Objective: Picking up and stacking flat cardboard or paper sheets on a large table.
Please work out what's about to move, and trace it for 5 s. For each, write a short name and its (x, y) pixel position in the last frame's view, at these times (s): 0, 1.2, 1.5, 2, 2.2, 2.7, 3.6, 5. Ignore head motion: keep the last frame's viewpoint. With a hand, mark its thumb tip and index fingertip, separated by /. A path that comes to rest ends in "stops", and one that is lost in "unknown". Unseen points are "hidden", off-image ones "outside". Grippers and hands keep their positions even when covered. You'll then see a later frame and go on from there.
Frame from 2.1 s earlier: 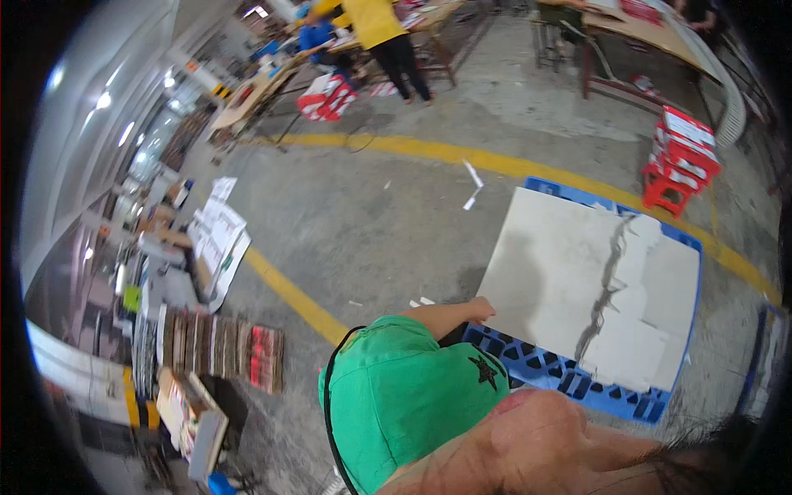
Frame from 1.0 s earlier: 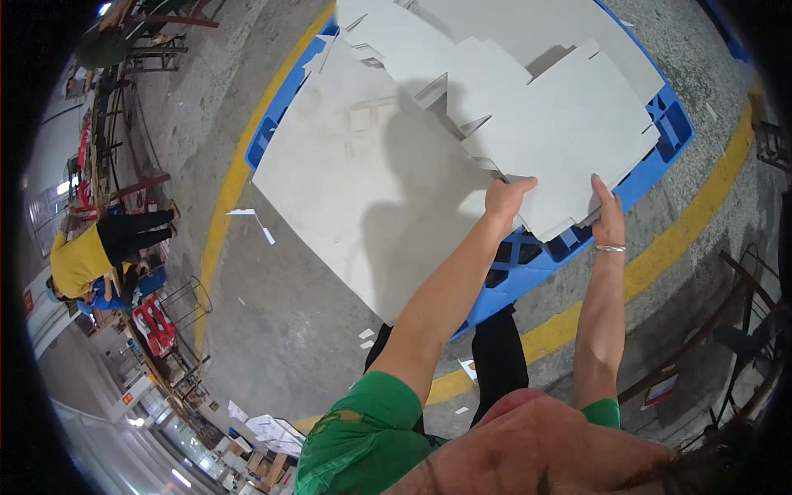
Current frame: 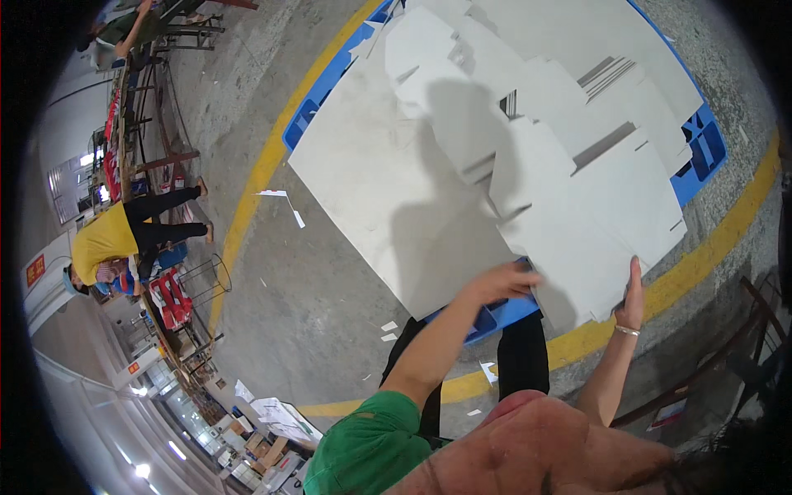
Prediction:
stack of white die-cut cardboard sheets: (532, 173) (351, 459) (342, 421) (330, 419) (353, 417) (278, 385) (199, 347) (154, 283)
left hand: (525, 260)/(526, 252) (344, 448)/(350, 437) (343, 468)/(348, 457) (359, 468)/(360, 456) (396, 463)/(392, 450) (305, 420)/(309, 409) (214, 377)/(217, 374) (146, 303)/(148, 300)
right hand: (635, 259)/(621, 255) (466, 392)/(499, 388) (276, 387)/(291, 380) (269, 341)/(280, 318) (264, 358)/(277, 345) (206, 352)/(203, 325) (163, 309)/(167, 303) (139, 270)/(144, 267)

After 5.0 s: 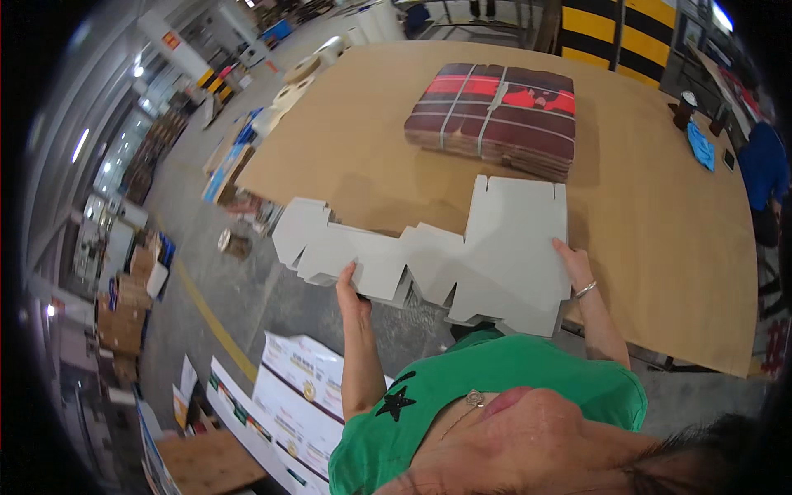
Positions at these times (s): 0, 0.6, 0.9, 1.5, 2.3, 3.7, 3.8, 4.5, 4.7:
stack of white die-cut cardboard sheets: (436, 260) (409, 233) (387, 231) (325, 206) (323, 208) (278, 175) (277, 177) (284, 172) (310, 201)
left hand: (351, 264)/(352, 256) (340, 221)/(346, 220) (323, 220)/(330, 221) (280, 198)/(290, 199) (304, 165)/(313, 165) (278, 182)/(290, 146) (281, 183)/(292, 147) (280, 179)/(297, 156) (275, 192)/(286, 151)
right hand: (556, 240)/(556, 252) (519, 241)/(522, 254) (497, 243)/(499, 253) (396, 201)/(406, 212) (374, 174)/(393, 185) (320, 194)/(361, 179) (321, 193)/(362, 179) (326, 196)/(362, 185) (355, 221)/(373, 211)

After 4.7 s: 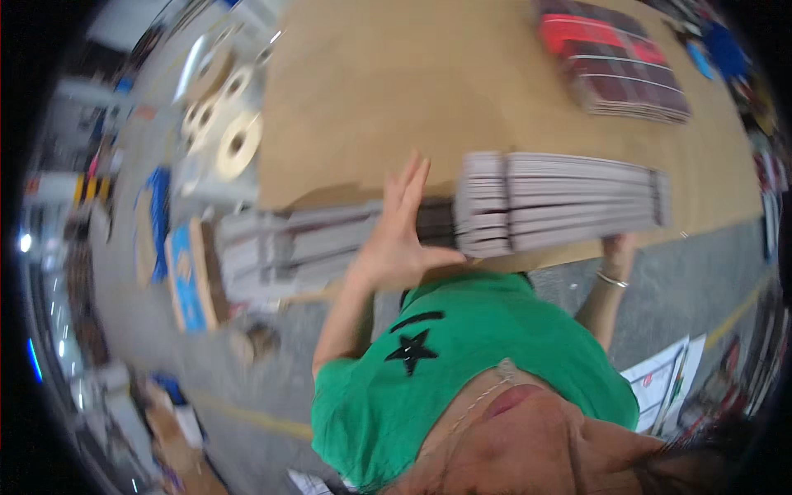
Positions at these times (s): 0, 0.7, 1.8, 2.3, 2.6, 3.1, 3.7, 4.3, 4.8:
stack of white die-cut cardboard sheets: (445, 225) (420, 229) (416, 259) (404, 264) (399, 260) (412, 254) (363, 276) (335, 291) (345, 287)
left hand: (456, 255)/(421, 166) (372, 261)/(352, 218) (366, 280)/(365, 259) (267, 298)/(273, 290) (250, 301)/(245, 291) (252, 309)/(259, 296) (276, 297)/(280, 282) (286, 306)/(281, 287) (289, 300)/(291, 280)
right hand: (614, 221)/(610, 197) (607, 239)/(602, 201) (521, 173)/(522, 176) (523, 166)/(523, 176) (551, 153)/(547, 174) (533, 163)/(537, 175) (235, 230)/(256, 229) (229, 237)/(250, 246) (238, 240)/(259, 246)

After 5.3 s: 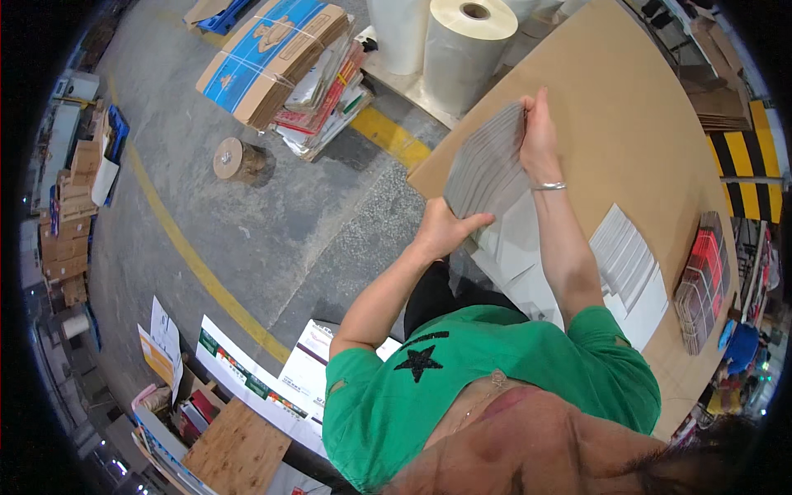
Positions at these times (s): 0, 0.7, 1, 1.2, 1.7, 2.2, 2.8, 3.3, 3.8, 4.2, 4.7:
stack of white die-cut cardboard sheets: (526, 262) (518, 242) (533, 251) (546, 262) (556, 278) (558, 282) (561, 282) (556, 283) (552, 281) (552, 284) (554, 289)
left hand: (487, 216)/(473, 187) (472, 199)/(464, 185) (436, 210)/(452, 202) (463, 209)/(456, 199) (464, 202)/(445, 186) (439, 190)/(425, 180) (462, 199)/(448, 192) (464, 207)/(447, 184) (442, 186)/(434, 180) (433, 190)/(426, 181) (421, 182)/(414, 180)
right hand: (533, 89)/(502, 106) (523, 91)/(494, 99) (536, 93)/(509, 103) (587, 160)/(572, 166) (625, 251)/(635, 242) (635, 225)/(631, 226) (644, 245)/(641, 246) (620, 258)/(634, 252) (621, 259)/(634, 252) (614, 232)/(619, 223) (620, 261)/(630, 259)

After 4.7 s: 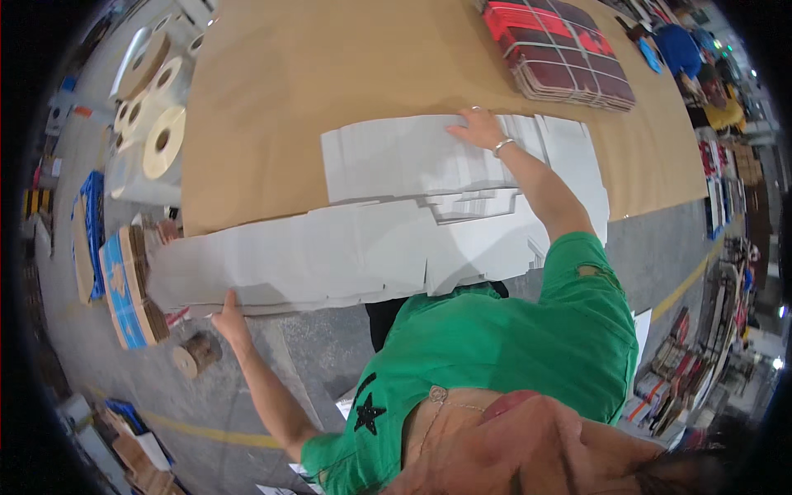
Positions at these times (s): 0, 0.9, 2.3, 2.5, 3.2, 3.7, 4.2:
stack of white die-cut cardboard sheets: (402, 235) (389, 232) (367, 235) (374, 236) (360, 243) (338, 239) (293, 267)
left hand: (229, 295)/(230, 295) (252, 295)/(237, 291) (223, 300)/(234, 305) (238, 294)/(233, 302) (237, 299)/(230, 298) (234, 300)/(243, 299) (247, 296)/(249, 289)
right hand: (449, 133)/(463, 117) (462, 127)/(475, 113) (468, 124)/(478, 110) (470, 124)/(480, 110) (411, 144)/(414, 118) (407, 132)/(410, 111) (236, 201)/(241, 209)

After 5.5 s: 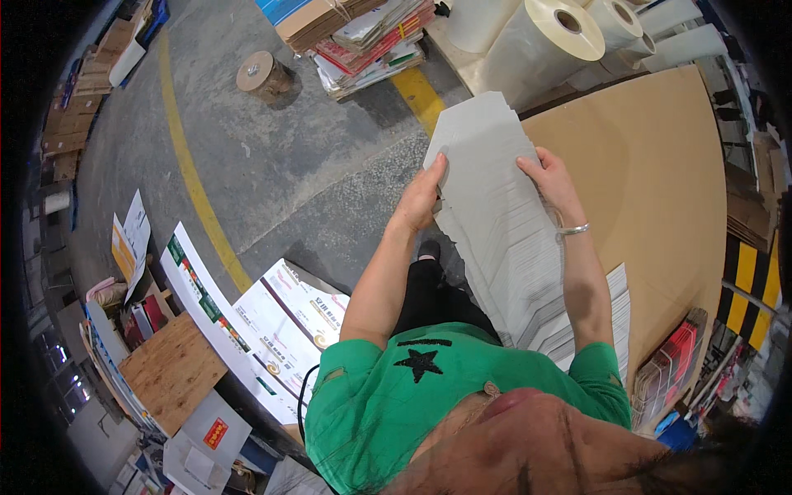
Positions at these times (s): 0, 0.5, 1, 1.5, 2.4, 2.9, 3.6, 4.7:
left hand: (439, 153)/(459, 159) (435, 150)/(458, 157) (444, 153)/(459, 157) (446, 155)/(456, 155) (451, 154)/(461, 153) (454, 156)/(459, 154) (457, 160)/(458, 154) (463, 171)/(460, 158)
right hand: (521, 157)/(519, 157) (526, 157)/(525, 157) (525, 163)/(528, 170) (523, 168)/(534, 181) (525, 171)/(531, 179) (529, 175)/(541, 188) (531, 174)/(541, 190) (536, 193)/(545, 205)

